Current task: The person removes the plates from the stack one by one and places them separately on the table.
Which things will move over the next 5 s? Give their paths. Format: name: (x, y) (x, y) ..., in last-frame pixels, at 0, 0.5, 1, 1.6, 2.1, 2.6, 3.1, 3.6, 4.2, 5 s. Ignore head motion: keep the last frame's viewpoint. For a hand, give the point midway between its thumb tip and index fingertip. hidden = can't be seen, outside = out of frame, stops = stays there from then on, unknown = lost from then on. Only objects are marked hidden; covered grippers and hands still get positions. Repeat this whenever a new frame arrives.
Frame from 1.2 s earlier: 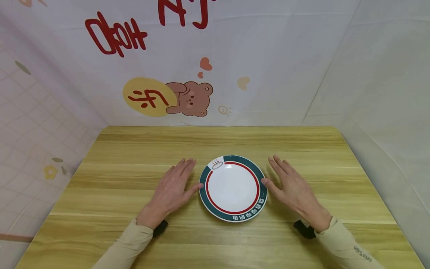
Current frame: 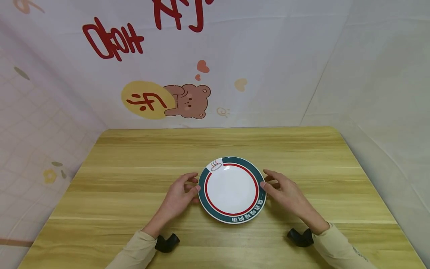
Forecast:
white plate with green rim and red ring: (232, 189) (233, 189) (235, 189) (243, 187) (258, 182) (273, 176) (286, 168) (299, 164) (310, 162) (311, 164)
right hand: (263, 178) (262, 181) (266, 185) (275, 183) (290, 177) (305, 170) (319, 166) (332, 162) (341, 158) (341, 160)

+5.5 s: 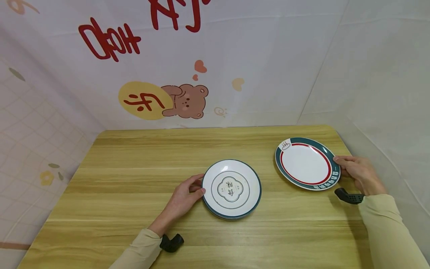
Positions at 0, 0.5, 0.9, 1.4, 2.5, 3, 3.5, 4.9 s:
right hand: (336, 159) (335, 159) (337, 158) (337, 159) (322, 159) (300, 163) (281, 170) (257, 179)

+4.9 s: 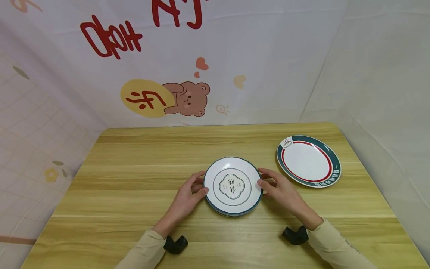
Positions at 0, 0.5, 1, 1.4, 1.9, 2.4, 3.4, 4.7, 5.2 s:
white plate with blue rim and flower emblem: (232, 185) (232, 185) (233, 185) (234, 186) (236, 187) (239, 187) (255, 195) (291, 210) (300, 214)
right hand: (259, 177) (259, 177) (259, 178) (260, 178) (264, 182) (266, 180) (284, 186) (319, 195) (327, 198)

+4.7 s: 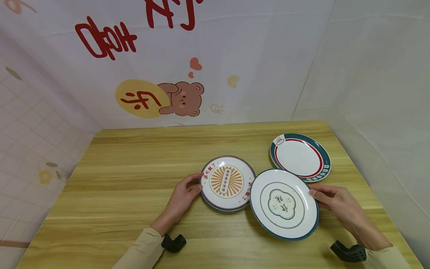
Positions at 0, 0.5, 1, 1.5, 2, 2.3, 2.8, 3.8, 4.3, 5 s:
white plate with blue rim and flower emblem: (284, 204) (293, 208) (303, 213) (311, 217) (316, 220) stops
right hand: (310, 189) (318, 192) (326, 195) (332, 198) (336, 199) (337, 200) (339, 199) (339, 193) (331, 182) (299, 177)

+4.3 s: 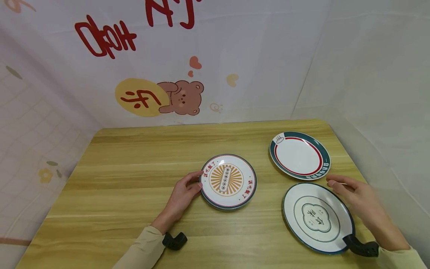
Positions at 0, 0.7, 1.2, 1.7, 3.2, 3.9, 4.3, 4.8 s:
right hand: (331, 180) (298, 175) (280, 173) (265, 170) (252, 171) (254, 173) stops

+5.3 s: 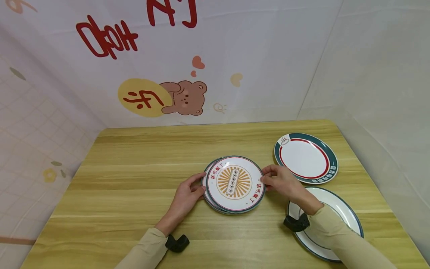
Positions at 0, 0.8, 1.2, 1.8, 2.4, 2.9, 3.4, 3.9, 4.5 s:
white plate with orange sunburst: (235, 183) (241, 173) (243, 156) (240, 147) (241, 150) (240, 154) stops
stacked plates with orange sunburst top: hidden (225, 193) (224, 196) (223, 201) (224, 202) (222, 205) stops
left hand: (206, 181) (202, 184) (200, 186) (200, 189) (201, 190) (200, 192) stops
right hand: (262, 177) (268, 168) (270, 153) (266, 144) (266, 146) (265, 150) (265, 152) (266, 153) (262, 158)

